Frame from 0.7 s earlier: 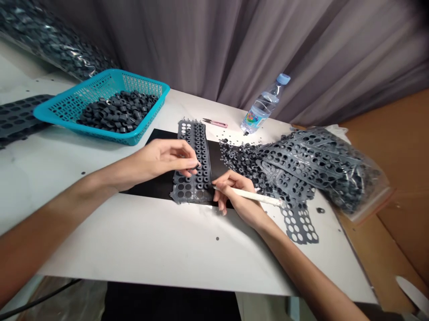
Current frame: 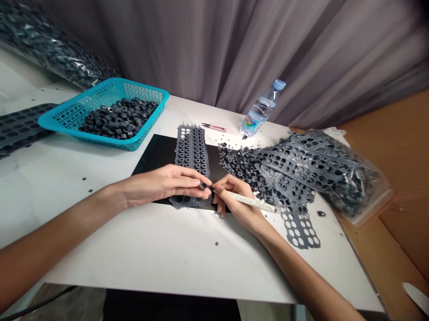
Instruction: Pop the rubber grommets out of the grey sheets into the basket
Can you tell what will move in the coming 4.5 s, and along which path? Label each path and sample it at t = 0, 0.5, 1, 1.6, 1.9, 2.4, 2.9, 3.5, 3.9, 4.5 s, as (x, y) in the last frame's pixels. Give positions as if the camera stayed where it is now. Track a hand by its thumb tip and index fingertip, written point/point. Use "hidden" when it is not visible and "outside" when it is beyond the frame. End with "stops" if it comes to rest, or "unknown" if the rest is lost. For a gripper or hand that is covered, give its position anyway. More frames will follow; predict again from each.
white craft knife: (246, 200) (246, 200) (224, 204) (215, 203) stops
pink thread snips: (214, 128) (214, 128) (214, 128) (214, 124) (224, 115) (229, 174) (229, 174) (227, 177) (228, 177) (231, 177)
black rubber grommet: (203, 186) (204, 183) (207, 179) (204, 168) (205, 169) (206, 168) (213, 174) stops
left hand: (203, 181)/(212, 182) (202, 181)/(210, 181) (207, 179)/(212, 175) (206, 173)/(213, 165) (207, 172)/(213, 166) (208, 174)/(213, 163) (211, 182)/(218, 165) (214, 186)/(223, 168) (215, 186)/(223, 170) (213, 184)/(220, 167)
right hand: (216, 187)/(217, 190) (217, 185)/(217, 189) (227, 187)/(213, 172) (215, 124)/(215, 125) (229, 118)/(226, 118) (235, 178)/(225, 183) (235, 184)/(223, 170) (235, 187)/(224, 172) (236, 188)/(225, 172) (239, 187)/(228, 171)

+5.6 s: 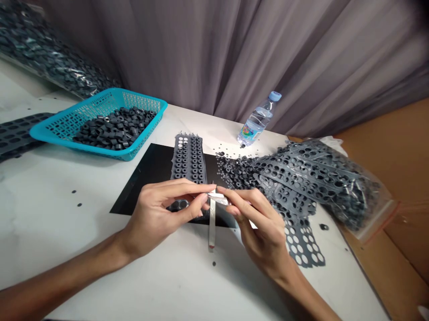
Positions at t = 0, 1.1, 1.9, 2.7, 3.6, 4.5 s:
black rubber grommet: (207, 196) (209, 197) (209, 198) (208, 199) (209, 200) (211, 204)
left hand: (204, 199)/(217, 188) (207, 202)/(216, 192) (204, 201)/(214, 192) (203, 201)/(215, 192) (203, 202)/(217, 194) (206, 208)/(221, 197)
right hand: (232, 208)/(222, 187) (232, 209)/(224, 189) (233, 209)/(225, 188) (234, 210)/(226, 189) (235, 212)/(226, 188) (238, 216)/(229, 193)

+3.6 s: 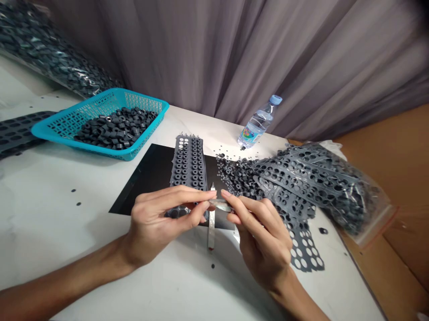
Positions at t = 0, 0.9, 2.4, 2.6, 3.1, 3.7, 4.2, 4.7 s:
white craft knife: (212, 218) (212, 218) (212, 218) (212, 218) (212, 218) (212, 218) (212, 218) (224, 219)
pink thread snips: (221, 205) (224, 208) (256, 186) (270, 177) (250, 175) (217, 137) (221, 140) (221, 140)
black rubber grommet: (209, 202) (211, 205) (211, 190) hidden hidden hidden hidden hidden
left hand: (203, 204)/(218, 196) (206, 209)/(222, 198) (211, 199)/(220, 184) (228, 180)/(238, 167) (210, 168)/(217, 164) (195, 185)/(199, 174) (202, 209)/(205, 207) (205, 205)/(207, 202)
right hand: (235, 213)/(227, 190) (239, 218)/(230, 195) (262, 199)/(265, 175) (272, 190)/(273, 168) (249, 177)/(246, 167) (219, 139)/(220, 135) (214, 165)/(216, 156) (223, 207)/(208, 182)

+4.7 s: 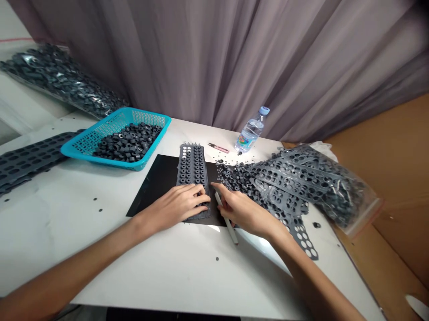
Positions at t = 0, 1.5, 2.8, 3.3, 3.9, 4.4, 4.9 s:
white craft knife: (226, 217) (245, 211) (249, 213) (250, 211) (249, 220) (242, 219) (238, 218)
black rubber grommet: hidden (209, 205) (201, 182) (207, 195) hidden hidden hidden
left hand: (208, 207)/(210, 204) (204, 206)/(209, 205) (200, 178)/(201, 179) (205, 190)/(216, 191) (175, 152)/(177, 147) (195, 189)/(197, 187) (202, 208)/(207, 208)
right hand: (225, 208)/(211, 186) (217, 205)/(219, 206) (220, 201)/(221, 205) (223, 197)/(224, 201) (224, 200)/(223, 204) (217, 211)/(216, 211) (214, 211)/(212, 212)

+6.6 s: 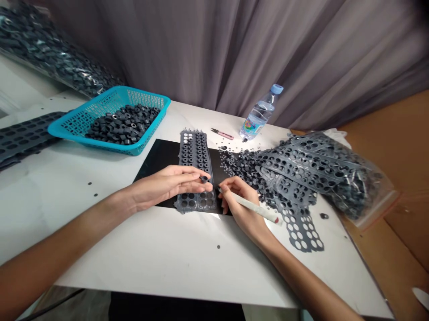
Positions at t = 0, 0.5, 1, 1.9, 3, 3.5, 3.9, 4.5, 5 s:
white craft knife: (249, 205) (248, 204) (250, 200) (247, 202) (249, 199) (244, 201) (241, 202) (239, 205) (246, 199)
black rubber grommet: hidden hidden hidden (212, 189) (207, 179) hidden hidden hidden hidden
left hand: (203, 174)/(210, 176) (201, 169)/(208, 171) (143, 125)/(143, 115) (209, 190)/(212, 189) (205, 178)/(213, 177) (131, 121)/(137, 117) (196, 175)/(199, 175) (204, 190)/(204, 191) (204, 190)/(207, 189)
right hand: (221, 185)/(222, 190) (220, 186)/(220, 190) (222, 190)/(221, 191) (219, 192)/(218, 194) (222, 186)/(221, 189) (216, 193)/(215, 194) (214, 193)/(212, 194) (212, 195)/(212, 199) (216, 189)/(217, 191)

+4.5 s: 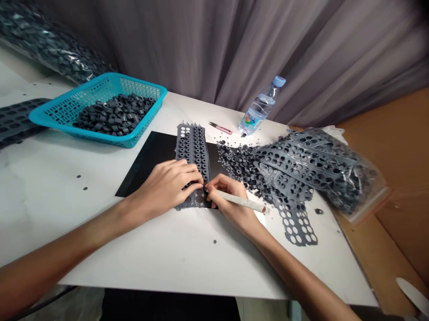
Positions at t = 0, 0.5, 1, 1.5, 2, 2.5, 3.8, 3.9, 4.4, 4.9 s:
white craft knife: (236, 200) (244, 194) (241, 198) (240, 199) (239, 200) (247, 196) (245, 194) (244, 194) (241, 200) (242, 199)
black rubber grommet: (203, 186) (203, 183) (203, 185) (204, 183) (190, 151) (202, 177) hidden hidden hidden hidden
left hand: (201, 185)/(200, 186) (200, 185)/(204, 184) (198, 183)/(204, 184) (202, 184)/(203, 184) (193, 153)/(192, 154) (202, 173)/(210, 174) (191, 157)/(196, 151) (204, 176)/(210, 166) (201, 191)/(207, 183) (201, 192)/(208, 182)
right hand: (209, 190)/(209, 194) (214, 184)/(214, 185) (211, 186)/(211, 189) (210, 189)/(210, 192) (212, 189)/(212, 192) (217, 178)/(217, 183) (219, 185)/(218, 185) (218, 185)/(217, 184) (215, 188)/(215, 189) (215, 187)/(214, 189)

